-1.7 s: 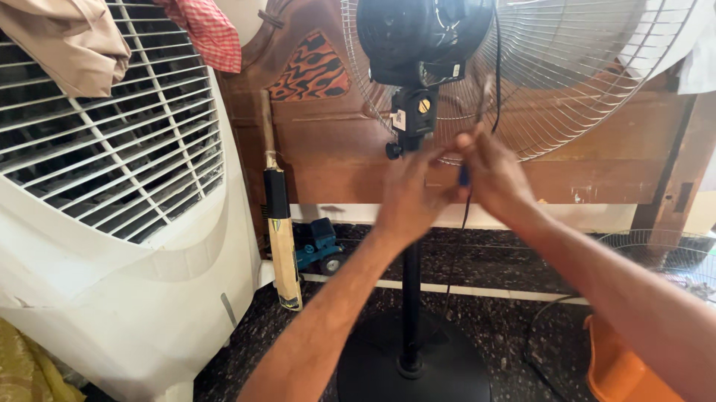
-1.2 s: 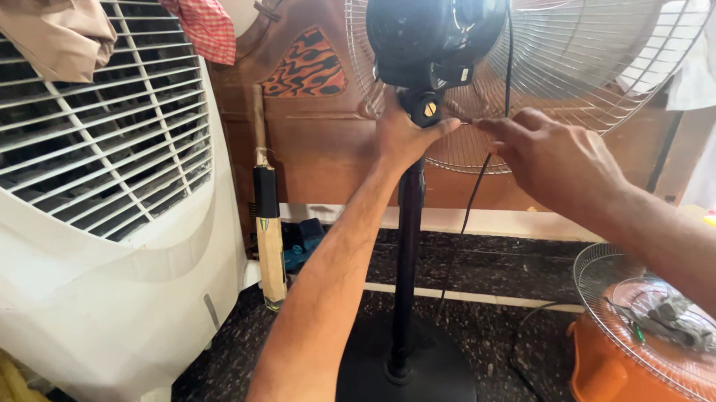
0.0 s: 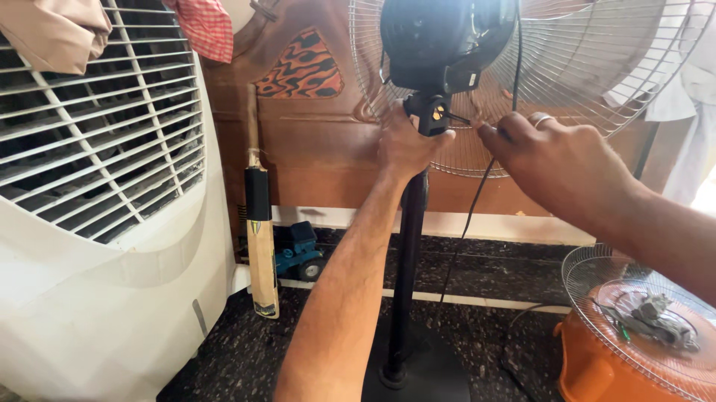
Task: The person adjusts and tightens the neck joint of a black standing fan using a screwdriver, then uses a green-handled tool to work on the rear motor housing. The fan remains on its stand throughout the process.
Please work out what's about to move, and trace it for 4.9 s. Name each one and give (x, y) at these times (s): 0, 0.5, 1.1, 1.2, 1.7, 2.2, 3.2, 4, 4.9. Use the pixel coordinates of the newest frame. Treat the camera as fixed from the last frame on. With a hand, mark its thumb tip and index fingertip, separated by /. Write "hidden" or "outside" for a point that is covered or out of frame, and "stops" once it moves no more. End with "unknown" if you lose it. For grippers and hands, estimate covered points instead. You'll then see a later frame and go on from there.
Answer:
blue-handled screwdriver: (494, 132) (491, 133) (484, 140) (486, 138) (489, 139) (491, 136) (499, 121) (505, 115) (523, 120)
right hand: (524, 155)/(482, 121) (514, 161)/(482, 124) (496, 154)/(478, 127) (499, 154)/(478, 127) (507, 156)/(463, 119) (507, 151)/(460, 115) (483, 117)/(495, 109) (568, 96)/(533, 126) (606, 109)/(554, 137)

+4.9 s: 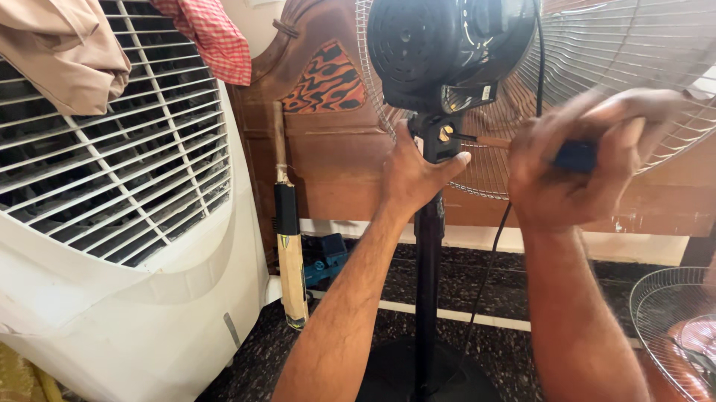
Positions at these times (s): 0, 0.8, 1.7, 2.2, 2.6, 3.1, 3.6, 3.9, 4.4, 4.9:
blue-handled screwdriver: (537, 148) (514, 156) (517, 154) (512, 161) (501, 162) (502, 155) (506, 150) (510, 153) (528, 153) (520, 163)
right hand: (651, 136)/(580, 168) (628, 152)/(563, 189) (656, 136)/(584, 172) (644, 154)/(577, 192) (615, 170)/(561, 201) (648, 153)/(578, 183) (646, 144)/(573, 168) (603, 117)/(551, 143) (529, 128)/(548, 140) (528, 180)/(526, 149)

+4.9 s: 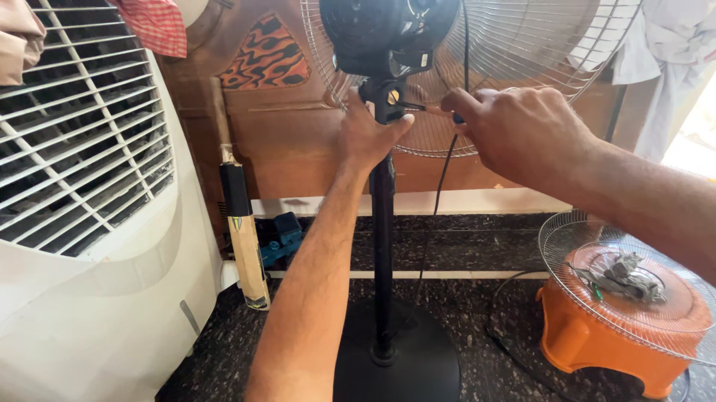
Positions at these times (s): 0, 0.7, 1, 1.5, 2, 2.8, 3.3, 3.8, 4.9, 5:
right hand: (460, 127)/(457, 102) (468, 133)/(434, 99) (467, 139)/(428, 103) (472, 136)/(427, 99) (472, 132)/(435, 96) (474, 123)/(420, 99) (462, 125)/(422, 96) (468, 128)/(420, 93) (470, 122)/(428, 95) (469, 123)/(428, 95)

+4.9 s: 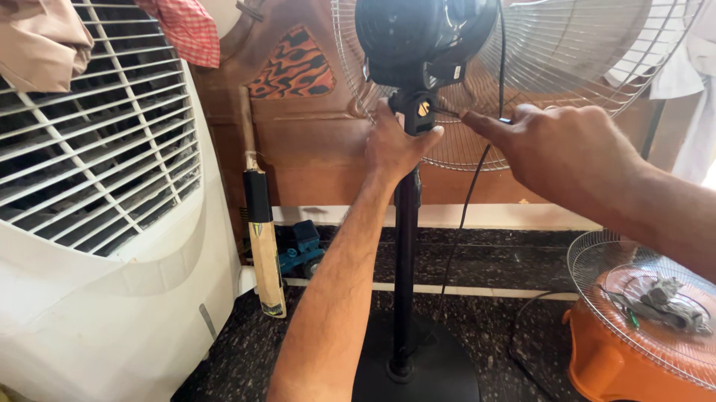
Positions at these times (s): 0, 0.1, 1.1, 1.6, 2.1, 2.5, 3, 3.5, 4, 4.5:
blue-handled screwdriver: (494, 122) (495, 118) (495, 121) (493, 117) (487, 121) (485, 121) (481, 120) stops
right hand: (512, 135)/(466, 105) (510, 136)/(466, 105) (508, 139)/(464, 106) (508, 135)/(463, 105) (505, 143)/(457, 109) (505, 140)/(460, 102) (476, 135)/(501, 121) (473, 133)/(502, 127) (472, 131)/(500, 121) (471, 132)/(499, 129)

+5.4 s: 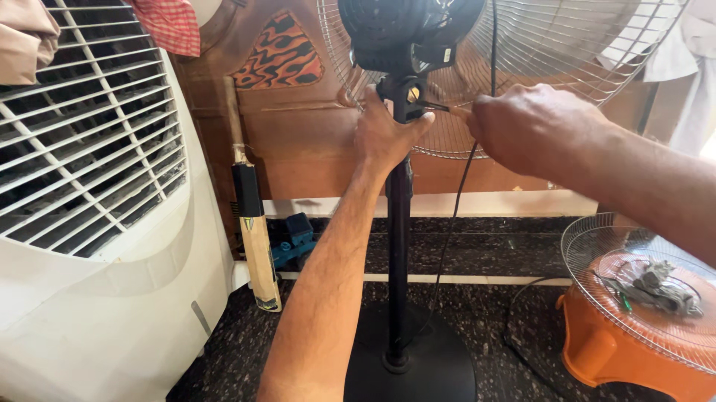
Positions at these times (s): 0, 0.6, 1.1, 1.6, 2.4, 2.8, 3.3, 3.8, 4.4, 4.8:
blue-handled screwdriver: (477, 115) (505, 122) (571, 113) (686, 101) (710, 192) (667, 242) (637, 252) (638, 262) (642, 285) (642, 285)
green-handled tester screwdriver: (623, 300) (623, 300) (623, 300) (623, 300) hidden hidden (610, 253) (636, 247) (608, 188) (566, 150)
black standing fan: (405, 98) (403, 97) (387, 102) (355, 119) stops
left hand: (430, 117)/(378, 91) (432, 116)/(381, 90) (433, 119)/(371, 82) (589, 182)/(592, 110) (655, 236)/(681, 185) (643, 269)/(639, 254) (634, 271)/(623, 260) (640, 249)/(625, 243) (609, 191)/(598, 183) (570, 151)/(561, 135)
right hand: (468, 121)/(498, 123) (486, 125)/(506, 128) (536, 120)/(551, 121) (625, 119)/(641, 123) (680, 208)/(682, 211) (648, 255)/(660, 253) (641, 259)/(645, 258) (644, 251)/(638, 239) (602, 201)/(601, 183) (556, 164)/(560, 141)

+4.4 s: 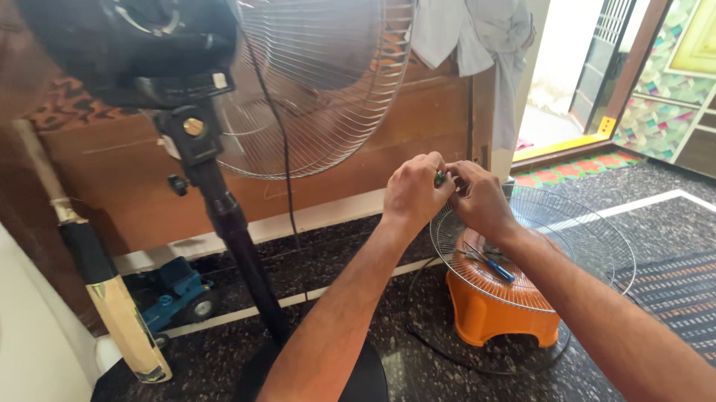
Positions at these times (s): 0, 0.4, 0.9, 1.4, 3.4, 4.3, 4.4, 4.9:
green-handled tester screwdriver: (441, 178) (374, 156) (280, 103) (104, 5) hidden outside outside outside
black standing fan: (190, 134) (190, 134) (190, 134) (267, 94) (309, 90) (298, 98) stops
left hand: (448, 177)/(438, 171) (386, 153)/(371, 138) (246, 122)/(188, 93) (268, 171)/(236, 160) (312, 139)/(308, 146) (307, 147)/(309, 164) (304, 148)/(306, 166) (295, 148)/(295, 159)
right hand: (445, 187)/(442, 170) (383, 165)/(380, 141) (290, 102)/(302, 76) outside outside outside outside outside

